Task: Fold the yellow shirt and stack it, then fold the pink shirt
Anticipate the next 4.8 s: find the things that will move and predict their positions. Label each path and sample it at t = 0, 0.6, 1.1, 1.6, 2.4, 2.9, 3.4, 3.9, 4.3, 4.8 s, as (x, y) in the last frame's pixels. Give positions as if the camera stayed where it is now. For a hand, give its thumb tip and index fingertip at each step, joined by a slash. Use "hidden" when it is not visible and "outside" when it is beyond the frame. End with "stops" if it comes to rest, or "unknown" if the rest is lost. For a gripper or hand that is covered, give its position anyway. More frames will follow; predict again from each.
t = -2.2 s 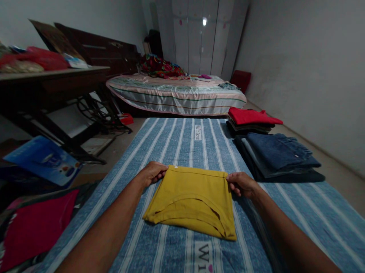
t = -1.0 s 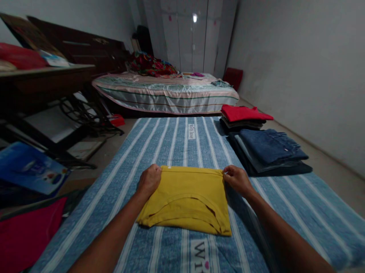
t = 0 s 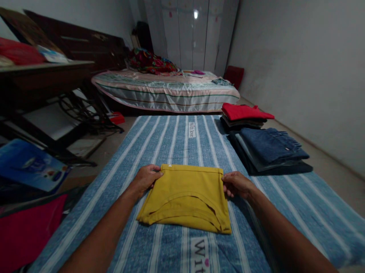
yellow shirt: (187, 196) (187, 197) (192, 199) (191, 200) (191, 201) (193, 214) (192, 211) (192, 192) (188, 186) (188, 207)
left hand: (165, 174)/(161, 171) (163, 176)/(160, 172) (160, 185)/(158, 178) (152, 204)/(152, 202) (140, 240)/(142, 229) (143, 240)/(144, 229) (165, 242)/(163, 219) (219, 235)/(207, 213) (191, 233)/(194, 228) (146, 185)/(150, 183)
right hand: (222, 180)/(224, 184) (220, 178)/(224, 184) (222, 177)/(223, 179) (205, 206)/(206, 209) (147, 228)/(138, 224) (152, 216)/(148, 218) (154, 198)/(153, 200) (171, 158)/(169, 159) (188, 144)/(188, 142) unknown

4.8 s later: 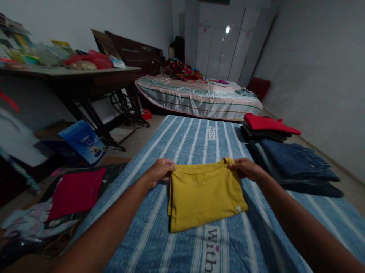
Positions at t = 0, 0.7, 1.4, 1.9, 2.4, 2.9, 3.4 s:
left hand: (175, 168)/(176, 168) (178, 204)/(173, 208) (176, 215)/(173, 216) (176, 212)/(171, 220) (177, 201)/(172, 212) (176, 199)/(172, 207) (178, 197)/(173, 202)

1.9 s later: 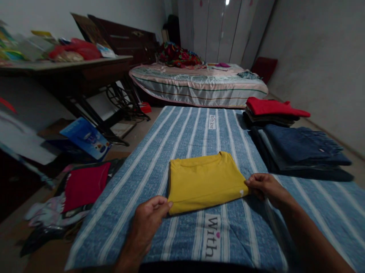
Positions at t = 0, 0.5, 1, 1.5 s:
left hand: (174, 202)/(170, 210) (175, 191)/(172, 202) (174, 190)/(171, 197) (176, 188)/(172, 192)
right hand: (242, 182)/(251, 189) (239, 178)/(247, 187) (239, 175)/(246, 184) (238, 175)/(242, 179)

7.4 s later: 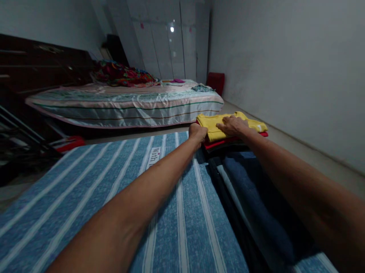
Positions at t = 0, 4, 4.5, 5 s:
yellow shirt: (225, 126) (235, 155) stops

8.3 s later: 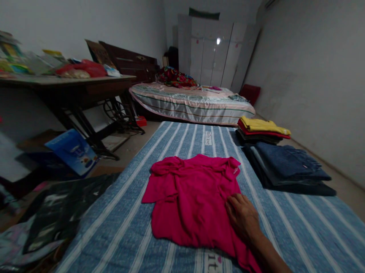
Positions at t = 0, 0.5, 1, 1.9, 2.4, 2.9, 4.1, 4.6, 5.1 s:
pink shirt: (197, 201) (197, 201) (198, 200) (194, 199) (194, 197) (196, 199) (199, 198) (197, 171) (196, 154)
right hand: (228, 203)/(226, 203) (228, 202)/(226, 204) (228, 203)/(226, 206) (211, 168)/(210, 168) (211, 168)/(209, 167) (212, 170)/(210, 168) (232, 162)/(230, 163) unknown

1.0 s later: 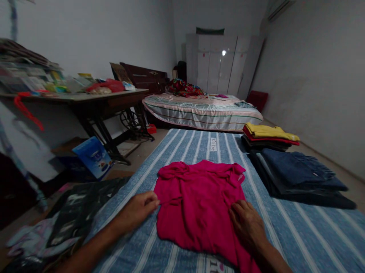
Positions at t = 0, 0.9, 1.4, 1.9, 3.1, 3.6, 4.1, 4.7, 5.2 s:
pink shirt: (202, 205) (199, 204) (199, 202) (201, 204) (202, 202) (201, 175) (201, 159) (201, 166) (203, 168)
left hand: (159, 204)/(155, 211) (158, 172)/(157, 175) (147, 171)/(142, 178) (147, 173)/(142, 181) (167, 161)/(165, 164) unknown
right hand: (232, 209)/(230, 213) (216, 173)/(215, 174) (216, 173)/(214, 172) (217, 176)/(215, 173) (234, 167)/(233, 168) unknown

